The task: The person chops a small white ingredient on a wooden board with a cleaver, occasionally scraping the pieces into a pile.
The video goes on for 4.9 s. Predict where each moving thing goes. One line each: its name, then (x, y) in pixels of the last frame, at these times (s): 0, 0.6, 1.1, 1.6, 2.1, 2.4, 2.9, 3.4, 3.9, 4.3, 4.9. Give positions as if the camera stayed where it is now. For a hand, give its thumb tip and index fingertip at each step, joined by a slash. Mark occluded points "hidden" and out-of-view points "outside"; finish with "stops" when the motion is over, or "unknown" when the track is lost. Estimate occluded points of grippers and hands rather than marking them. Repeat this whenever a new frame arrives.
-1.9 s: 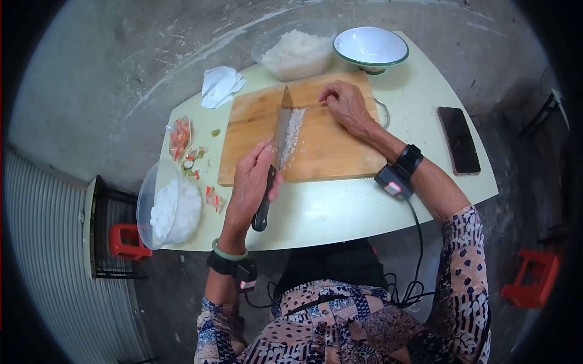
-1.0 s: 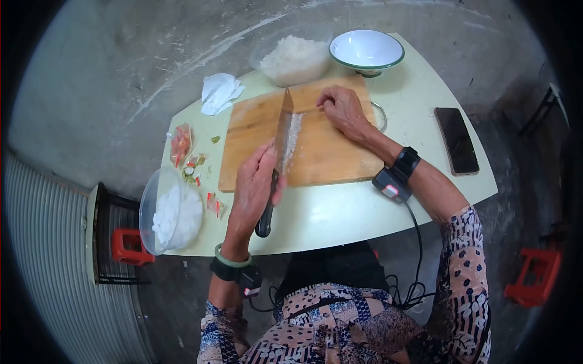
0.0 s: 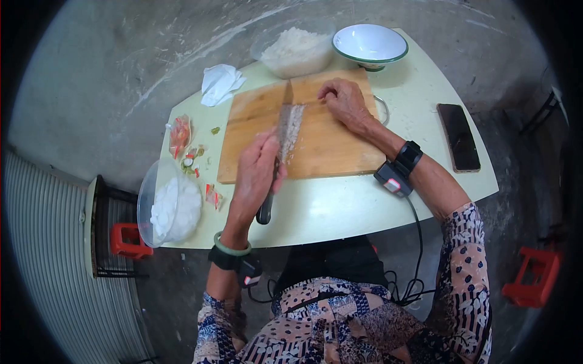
cleaver with black handle: (281, 144) (280, 146) (278, 145) (280, 148) (282, 147) (282, 148) (282, 149) (286, 152) (292, 161) (277, 153) (279, 151)
left hand: (274, 137)/(282, 128) (271, 139)/(282, 132) (270, 137)/(281, 131) (273, 144)/(281, 136) (273, 143)/(282, 136) (271, 145)/(280, 137) (275, 144)/(280, 135) (277, 152)/(286, 144) (284, 161)/(291, 152) (268, 149)/(273, 138) (272, 148)/(277, 138)

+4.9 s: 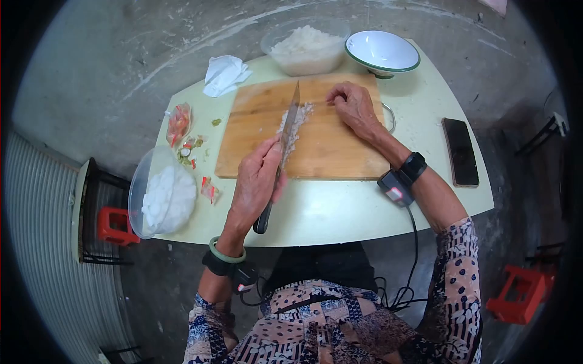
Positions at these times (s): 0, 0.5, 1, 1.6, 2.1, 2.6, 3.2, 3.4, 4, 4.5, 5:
cleaver with black handle: (284, 149) (290, 143) (288, 139) (292, 139) (290, 146) (288, 144) (279, 142) (253, 150) (273, 148) (270, 142) (275, 144)
left hand: (278, 146)/(283, 136) (285, 135)/(290, 128) (282, 131)/(289, 126) (285, 132)/(292, 127) (284, 138)/(288, 132) (283, 137)/(286, 128) (272, 135)/(278, 129) (245, 144)/(255, 137) (266, 145)/(272, 135) (264, 137)/(271, 129) (270, 135)/(277, 127)

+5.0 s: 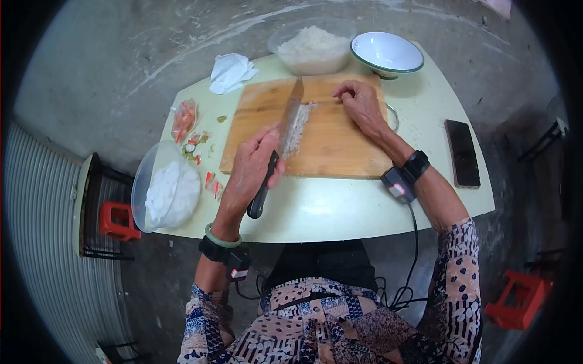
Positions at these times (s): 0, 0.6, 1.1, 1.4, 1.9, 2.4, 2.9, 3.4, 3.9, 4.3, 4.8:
cleaver with black handle: (281, 140) (287, 138) (285, 147) (277, 167) (261, 145) (273, 140) (279, 132) (276, 127) (274, 132) (273, 140) (267, 142)
left hand: (276, 131)/(282, 123) (282, 132)/(288, 125) (279, 141)/(285, 132) (266, 165)/(278, 161) (256, 136)/(265, 133) (265, 131)/(273, 125) (273, 125)/(282, 117) (272, 121)/(279, 116) (269, 126)/(275, 120) (262, 133)/(271, 127) (259, 137)/(269, 137)

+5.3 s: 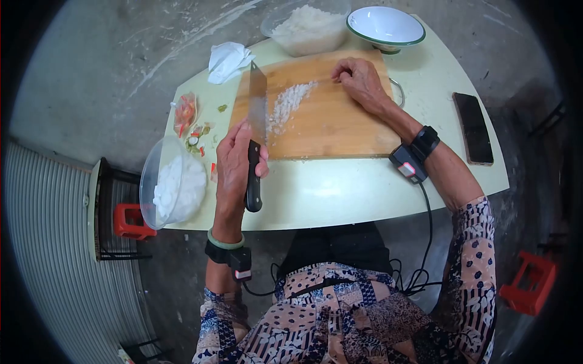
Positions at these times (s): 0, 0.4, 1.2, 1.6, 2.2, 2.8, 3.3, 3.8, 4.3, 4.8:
cleaver with black handle: (256, 129) (254, 145) (264, 128) (269, 119) (279, 121) (283, 117) (289, 115) (296, 111) (304, 110) (276, 132)
left hand: (248, 124)/(260, 120) (247, 139)/(253, 133) unknown

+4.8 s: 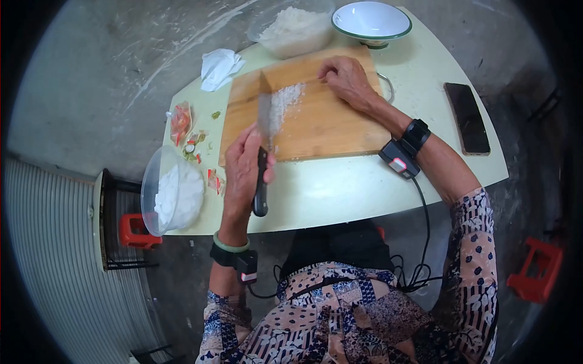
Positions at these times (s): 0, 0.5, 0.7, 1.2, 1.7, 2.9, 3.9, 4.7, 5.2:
cleaver with black handle: (264, 136) (272, 121) (277, 123) (282, 117) (285, 120) (252, 127) (274, 126) (279, 125) (274, 127)
left hand: (254, 132)/(263, 126) (262, 117)/(272, 109) (268, 115)/(275, 108) (275, 111)/(284, 105) (279, 113)/(284, 106) (244, 120)/(255, 115) (269, 119)/(278, 112) (274, 118)/(281, 113) (267, 120)/(276, 116)

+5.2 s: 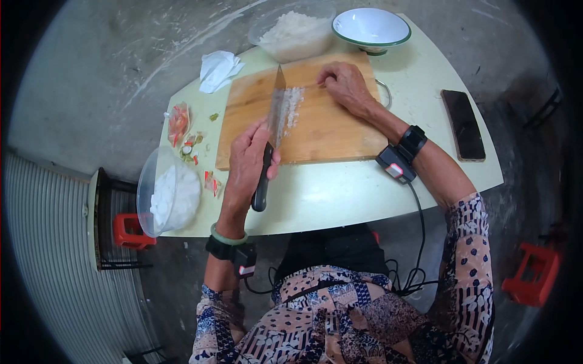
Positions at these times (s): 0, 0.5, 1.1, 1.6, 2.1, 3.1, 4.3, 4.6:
cleaver with black handle: (273, 130) (268, 132) (262, 135) (270, 128) (276, 127) (281, 126) (261, 143) (259, 149)
left hand: (267, 123)/(276, 119) (257, 124)/(269, 121) (252, 129)/(263, 127) (260, 123)/(270, 122) (267, 120)/(277, 119) (274, 119)/(281, 111) (254, 137)/(264, 132) (247, 144)/(258, 138)

